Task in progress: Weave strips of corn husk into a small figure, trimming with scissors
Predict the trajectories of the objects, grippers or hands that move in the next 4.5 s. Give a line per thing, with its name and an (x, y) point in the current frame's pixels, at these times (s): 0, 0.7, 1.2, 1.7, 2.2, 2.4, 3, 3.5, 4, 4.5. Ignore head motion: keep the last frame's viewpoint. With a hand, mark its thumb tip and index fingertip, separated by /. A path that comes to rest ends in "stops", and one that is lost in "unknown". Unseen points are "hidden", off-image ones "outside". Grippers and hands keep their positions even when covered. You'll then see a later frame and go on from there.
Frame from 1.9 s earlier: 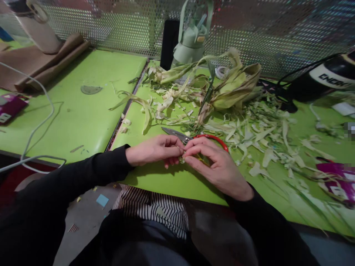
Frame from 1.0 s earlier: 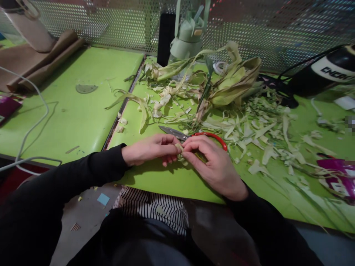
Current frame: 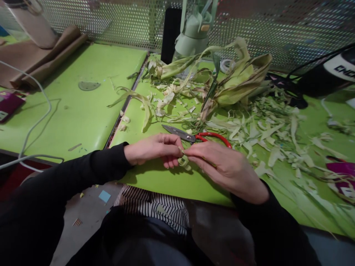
small woven corn husk figure: (184, 160) (184, 155) (184, 157) (190, 144) (191, 142) (192, 142) (188, 141) (191, 144) (190, 147) (192, 150)
left hand: (186, 154)/(181, 153) (187, 155)/(182, 154) (189, 150)/(183, 155) (187, 154)/(189, 138) (192, 145)/(185, 141) (191, 145)/(186, 142) (189, 142)/(182, 139) (192, 147)/(184, 141) (191, 146)/(185, 143) (195, 152)/(187, 147)
right hand: (192, 158)/(182, 158) (191, 152)/(189, 154) (191, 158)/(187, 161) (194, 149)/(193, 153) (195, 144)/(196, 147) (196, 144)/(196, 147) (194, 147)/(190, 145) (197, 145)/(195, 145) (197, 147)/(194, 148) (197, 148)/(194, 151)

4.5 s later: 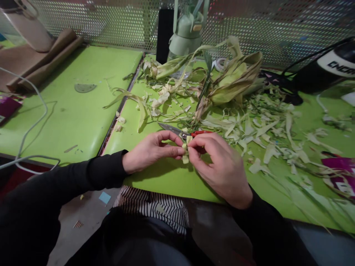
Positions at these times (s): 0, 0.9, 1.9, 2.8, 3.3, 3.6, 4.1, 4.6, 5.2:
small woven corn husk figure: (186, 149) (185, 148) (184, 144) (180, 143) (180, 143) (181, 147) (183, 147) (183, 149) (184, 142)
left hand: (188, 150)/(181, 145) (186, 152)/(181, 142) (182, 144)/(178, 142) (177, 148)/(177, 148) (176, 148)/(176, 144) (180, 149)/(178, 144) (183, 151)/(179, 145) (182, 147)/(179, 145) (181, 146)/(178, 143)
right hand: (191, 146)/(187, 149) (189, 145)/(189, 147) (189, 144)/(188, 143) (186, 146)/(183, 146) (184, 150)/(178, 147) (186, 147)/(183, 148) (187, 146)/(185, 147) (189, 145)/(187, 147) (181, 152)/(187, 128)

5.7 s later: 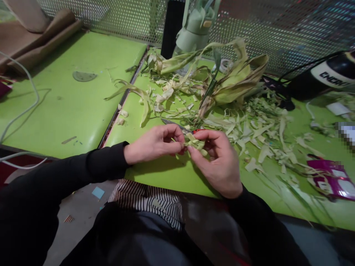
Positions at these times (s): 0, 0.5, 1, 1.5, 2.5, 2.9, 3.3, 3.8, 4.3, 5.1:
small woven corn husk figure: (194, 143) (193, 147) (191, 146) (192, 140) (192, 134) (195, 141) (197, 135) (191, 139) stops
left hand: (183, 148)/(181, 145) (186, 151)/(182, 148) (190, 150)/(183, 148) (189, 147)/(182, 142) (190, 144)/(185, 146) (193, 149)/(189, 149) (199, 143)/(188, 144) (186, 145)/(186, 143) (187, 146)/(183, 148) (189, 147)/(186, 149)
right hand: (189, 146)/(195, 136) (188, 149)/(194, 141) (184, 152)/(186, 142) (187, 147)/(188, 132) (194, 133)/(187, 131) (197, 130)/(188, 134) (196, 137)/(191, 130) (191, 144)/(195, 135) (193, 142)/(192, 134) (196, 141)/(195, 141)

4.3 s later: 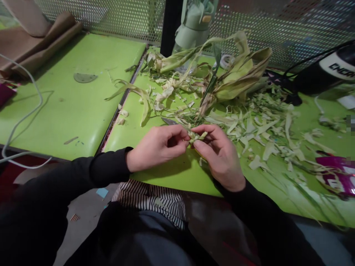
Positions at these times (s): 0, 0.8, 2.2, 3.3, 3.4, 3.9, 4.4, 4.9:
small woven corn husk figure: (195, 137) (193, 136) (193, 136) (189, 144) (190, 144) (193, 157) (187, 139) (185, 144)
left hand: (187, 144)/(184, 146) (189, 144)/(186, 147) (190, 139)/(181, 142) (186, 151)/(194, 137) (186, 152)/(192, 139) (187, 165)/(191, 152) (194, 152)/(191, 135) (189, 154)/(184, 144)
right hand: (193, 140)/(193, 132) (196, 139)/(196, 139) (196, 138)/(196, 137) (195, 138)/(196, 143) (195, 138)/(198, 144) (197, 139)/(198, 146) (190, 143)/(196, 156) (196, 152)/(206, 166)

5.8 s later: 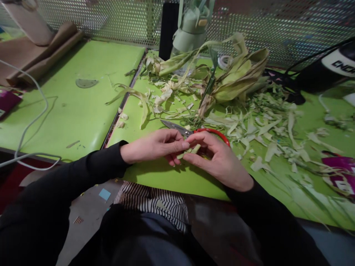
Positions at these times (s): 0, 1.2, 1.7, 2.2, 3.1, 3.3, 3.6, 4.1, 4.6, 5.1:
small woven corn husk figure: (189, 149) (188, 142) (183, 155) (181, 152) (195, 129) (191, 135) (187, 138) (187, 156) (188, 141) (186, 142)
left hand: (196, 145)/(182, 150) (195, 151)/(185, 138) (191, 167)/(186, 161) (179, 159)/(182, 156) (182, 140)/(193, 125) (185, 143)/(188, 131) (192, 152)/(193, 134) (187, 166)/(193, 157) (187, 149)/(190, 121) (185, 136)/(189, 130)
right hand: (182, 155)/(186, 144) (193, 144)/(188, 141) (188, 163)/(202, 177) (191, 155)/(203, 172) (191, 136)/(191, 146) (192, 139)/(192, 152) (188, 145)/(192, 162) (191, 168)/(210, 185) (185, 154)/(188, 161) (190, 148)/(197, 156)

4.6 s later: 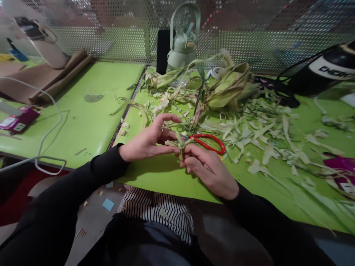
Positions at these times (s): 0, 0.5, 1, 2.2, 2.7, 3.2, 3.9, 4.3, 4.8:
small woven corn husk figure: (181, 145) (180, 146) (183, 127) (181, 137) (178, 156) (182, 135) (185, 137) (181, 143) (183, 135)
left hand: (180, 152)/(182, 127) (177, 140)/(183, 135) (181, 129)/(178, 125) (190, 147)/(181, 143) (177, 162)/(181, 160) (187, 132)/(184, 136) (188, 137)/(186, 139) (184, 151)/(184, 146) (190, 140)/(182, 135)
right hand: (179, 157)/(183, 164) (184, 152)/(191, 159) (183, 130)/(187, 138) (186, 145)/(194, 156) (185, 156)/(202, 168) (187, 136)/(190, 148) (185, 144)/(192, 156) (186, 149)/(195, 161) (180, 146)/(183, 150)

